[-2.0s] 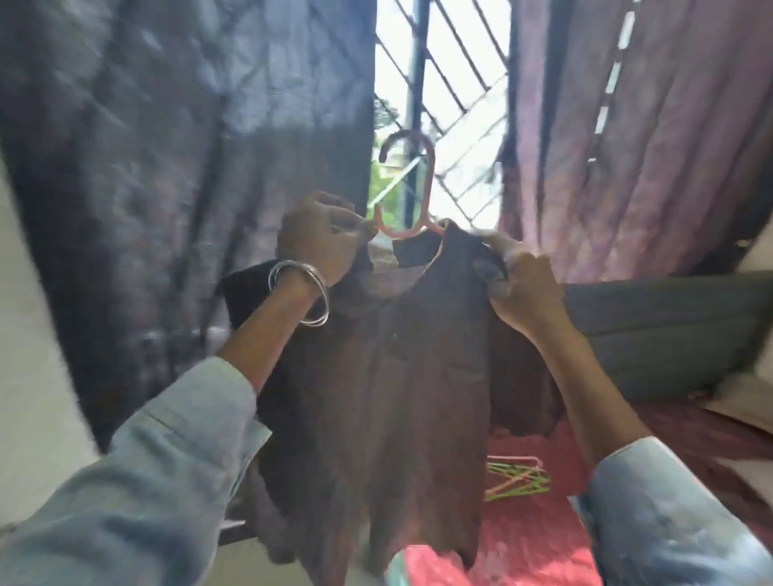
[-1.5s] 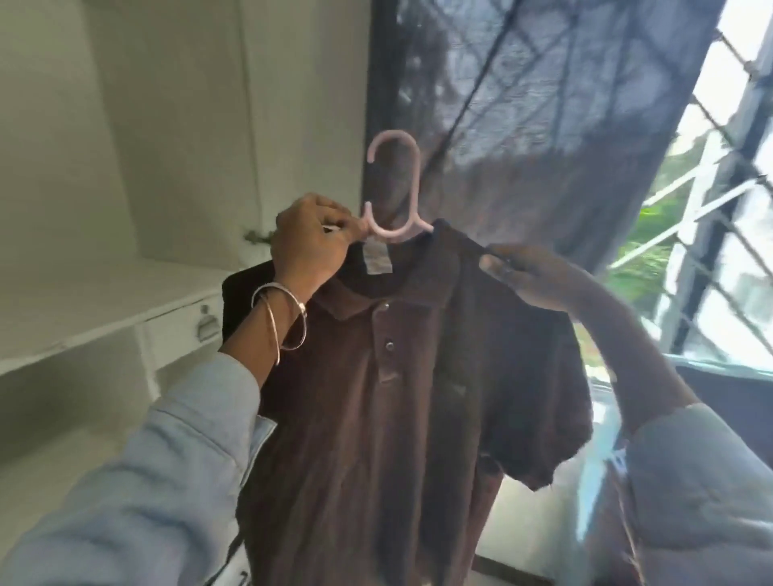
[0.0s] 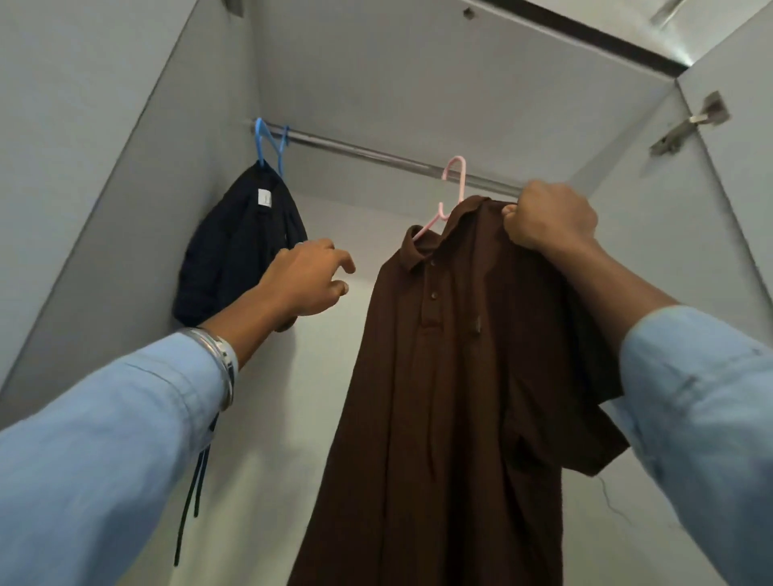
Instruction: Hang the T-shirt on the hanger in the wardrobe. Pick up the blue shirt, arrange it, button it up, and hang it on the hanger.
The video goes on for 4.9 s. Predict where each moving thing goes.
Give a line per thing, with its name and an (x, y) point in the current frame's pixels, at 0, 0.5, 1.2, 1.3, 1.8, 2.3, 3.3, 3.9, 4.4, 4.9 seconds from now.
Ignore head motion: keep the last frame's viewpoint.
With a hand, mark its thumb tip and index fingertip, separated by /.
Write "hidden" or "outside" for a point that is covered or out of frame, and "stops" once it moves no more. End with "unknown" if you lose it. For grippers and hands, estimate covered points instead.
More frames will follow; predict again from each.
brown polo T-shirt: (453, 405) (395, 322) (363, 333) (361, 333) (382, 360) (388, 344) hidden hidden hidden hidden
light pink plastic hanger: (457, 203) (406, 164) (391, 169) (391, 167) (390, 169) hidden hidden hidden hidden hidden
left hand: (347, 280)/(352, 262) (357, 207)/(360, 195) (340, 213)/(342, 202) (342, 218)/(344, 204) (379, 231)/(379, 240) (517, 373)/(531, 385) unknown
right hand: (515, 203)/(531, 203) (438, 178)/(440, 175) (397, 167)/(408, 164) (401, 163)/(411, 160) (428, 232)/(443, 213) (673, 393)/(672, 368) unknown

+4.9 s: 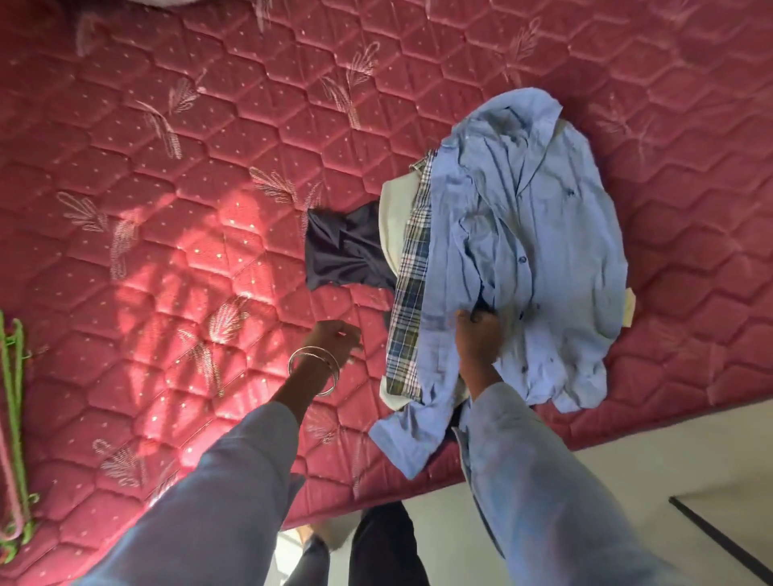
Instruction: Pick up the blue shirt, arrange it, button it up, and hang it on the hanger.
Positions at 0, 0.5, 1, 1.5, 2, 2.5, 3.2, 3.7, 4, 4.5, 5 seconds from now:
blue button-up shirt: (525, 254) (500, 232) (366, 333) (334, 363) (293, 374) outside hidden hidden hidden (33, 526) (168, 357)
left hand: (350, 337)/(359, 336) (370, 240)/(376, 233) (151, 313)/(178, 319) (257, 345)/(237, 321) (269, 318)/(233, 265) outside unknown
right hand: (463, 308)/(461, 324) (378, 393)/(386, 398) (462, 219)/(499, 195) (353, 264)/(376, 259) (329, 307)/(312, 300) outside unknown

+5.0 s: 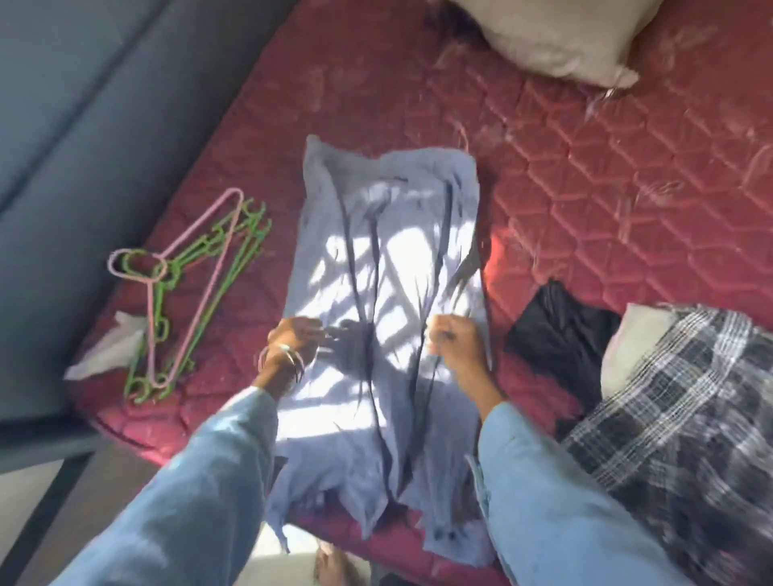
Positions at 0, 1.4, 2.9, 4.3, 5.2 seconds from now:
left hand: (320, 333)/(321, 325) (357, 487)/(357, 465) (398, 444)/(391, 441) (406, 453)/(410, 452) (426, 447)/(420, 447)
right hand: (429, 338)/(426, 332) (439, 496)/(435, 483) (437, 461)/(438, 460) (423, 459)/(421, 450) (421, 457)/(421, 451)

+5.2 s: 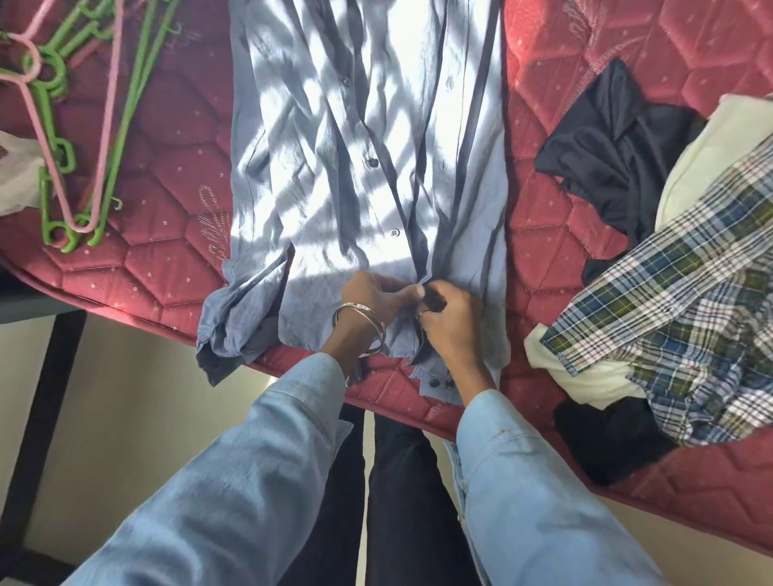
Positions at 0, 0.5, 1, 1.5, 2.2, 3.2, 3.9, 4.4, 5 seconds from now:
left hand: (423, 290)/(416, 291) (399, 285)/(402, 286) (397, 279)/(396, 265) (390, 276)/(381, 257) (391, 226)/(390, 228) (397, 230)/(401, 227) (403, 214)/(399, 222) (390, 217)/(385, 199) (271, 321)/(264, 286)
right hand: (417, 302)/(417, 295) (412, 295)/(415, 301) (408, 294)/(409, 291) (412, 292)/(412, 303) (422, 244)/(425, 233) (415, 232)/(406, 237) (403, 231)/(409, 235) (408, 225)/(404, 231) (472, 313)/(476, 275)

